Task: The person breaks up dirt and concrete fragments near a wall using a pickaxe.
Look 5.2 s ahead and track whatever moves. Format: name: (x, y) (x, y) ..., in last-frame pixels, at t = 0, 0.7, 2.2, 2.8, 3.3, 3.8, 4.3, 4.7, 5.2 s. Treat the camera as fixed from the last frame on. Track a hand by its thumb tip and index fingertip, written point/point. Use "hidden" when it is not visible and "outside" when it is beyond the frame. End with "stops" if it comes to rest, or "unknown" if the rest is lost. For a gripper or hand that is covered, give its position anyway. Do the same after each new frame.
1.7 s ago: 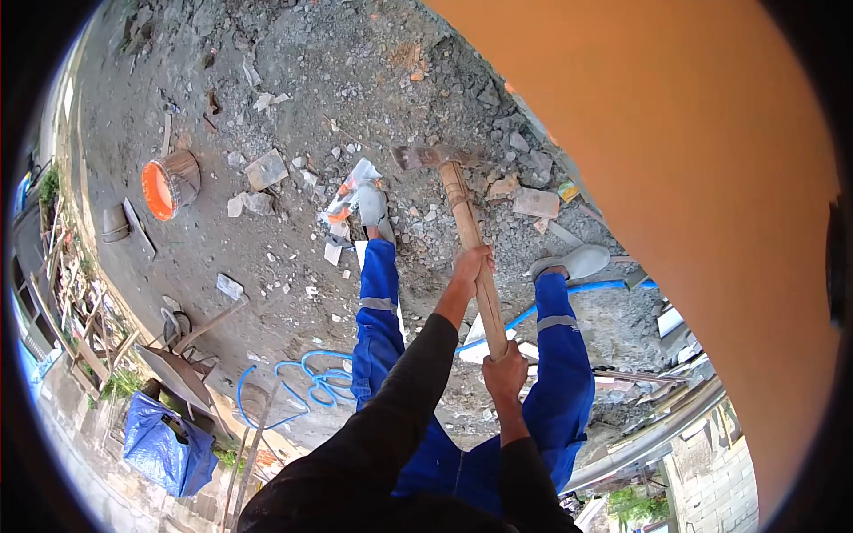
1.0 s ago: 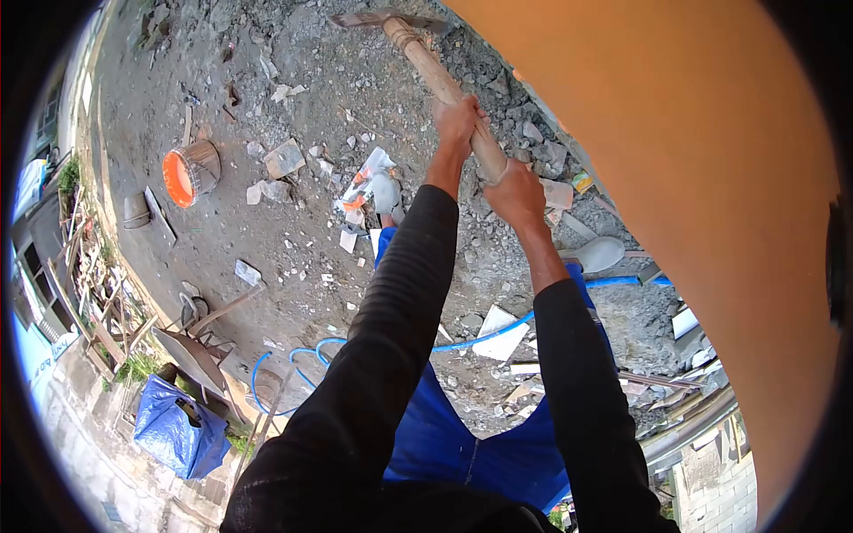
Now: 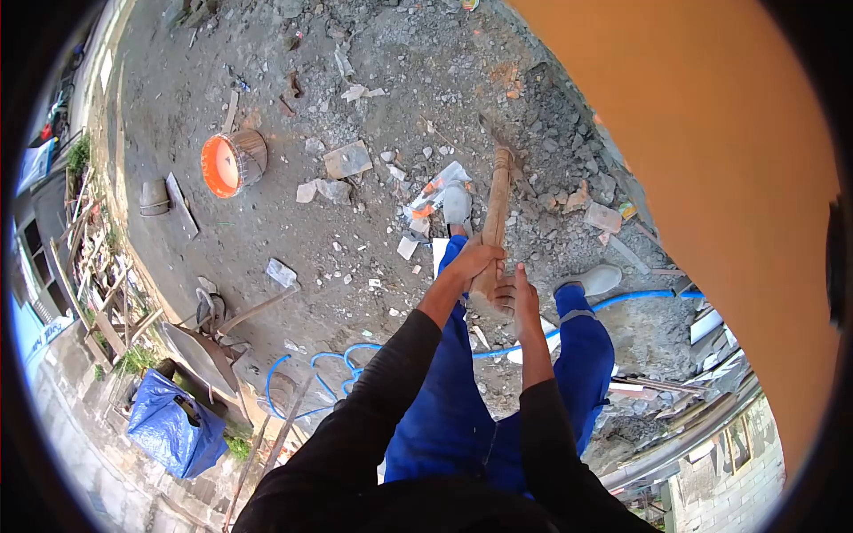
wooden-handled pickaxe: (496, 213) (521, 314) (417, 241) (551, 266) (467, 228) (548, 323) (442, 190) (498, 270) (447, 158)
left hand: (506, 252)/(502, 244) (448, 387)/(465, 339) (307, 237)/(313, 222) (453, 244)/(459, 231) (361, 258)/(363, 240) (444, 267)/(458, 254) (356, 226)/(356, 214) (373, 227)/(392, 213) (360, 187)/(362, 173)
right hand: (521, 263)/(496, 285) (514, 292)/(512, 296) (383, 221)/(384, 224) (528, 237)/(525, 240) (446, 216)/(443, 217) (535, 289)/(539, 294) (416, 181)/(413, 184) (451, 226)/(458, 233) (424, 147)/(422, 151)

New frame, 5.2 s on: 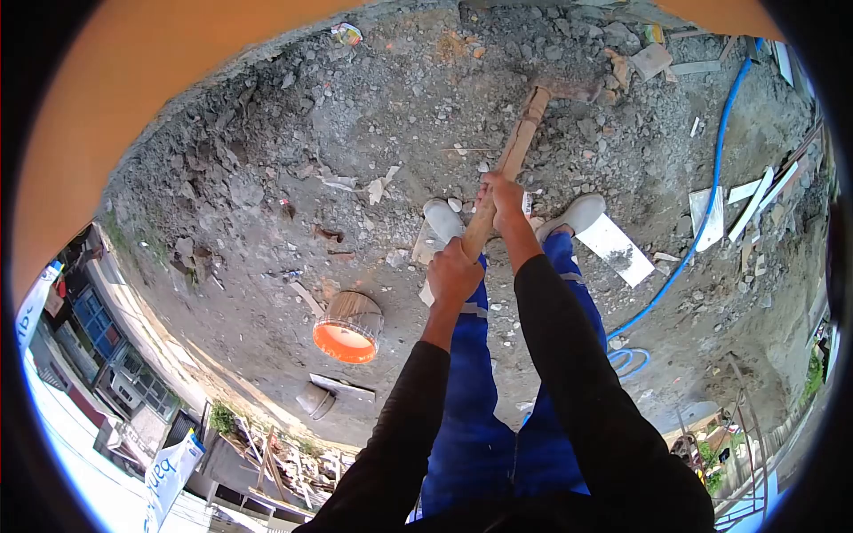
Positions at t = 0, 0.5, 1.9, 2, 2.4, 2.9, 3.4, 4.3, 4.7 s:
wooden-handled pickaxe: (510, 160) (653, 214) (550, 116) (531, 126) (669, 208) (604, 133) (688, 223) (593, 230) (815, 247)
left hand: (473, 265)/(461, 252) (532, 301)/(530, 277) (497, 202)/(489, 180) (480, 221)/(468, 204) (538, 279)/(539, 255) (568, 224)/(558, 209) (571, 312)/(571, 285) (505, 328)/(498, 312) (741, 236)/(743, 215)
right hand: (482, 173)/(484, 177) (589, 230)/(598, 226) (522, 119)/(522, 121) (500, 136)/(500, 138) (602, 216)/(609, 215) (580, 144)/(581, 148) (629, 248)/(633, 249) (551, 253)/(552, 258) (798, 216)/(795, 222)

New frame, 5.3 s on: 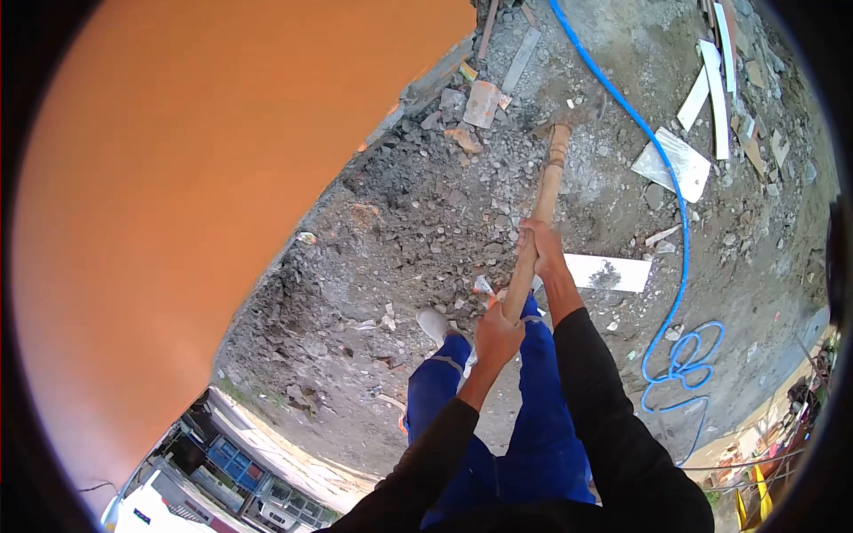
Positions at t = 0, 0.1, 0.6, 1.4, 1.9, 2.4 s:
wooden-handled pickaxe: (544, 211) (546, 230) (713, 156) (527, 256) (492, 155) (498, 241)
left hand: (518, 320)/(506, 310) (504, 351)/(495, 339) (562, 179)/(550, 163) (417, 333)/(412, 317) (463, 250)/(454, 248) (427, 348)/(421, 340)
right hand: (523, 220)/(522, 223) (518, 255)/(518, 257) (674, 113)/(673, 125) (467, 265)/(475, 269) (472, 170)/(471, 178) (453, 265)/(458, 267)

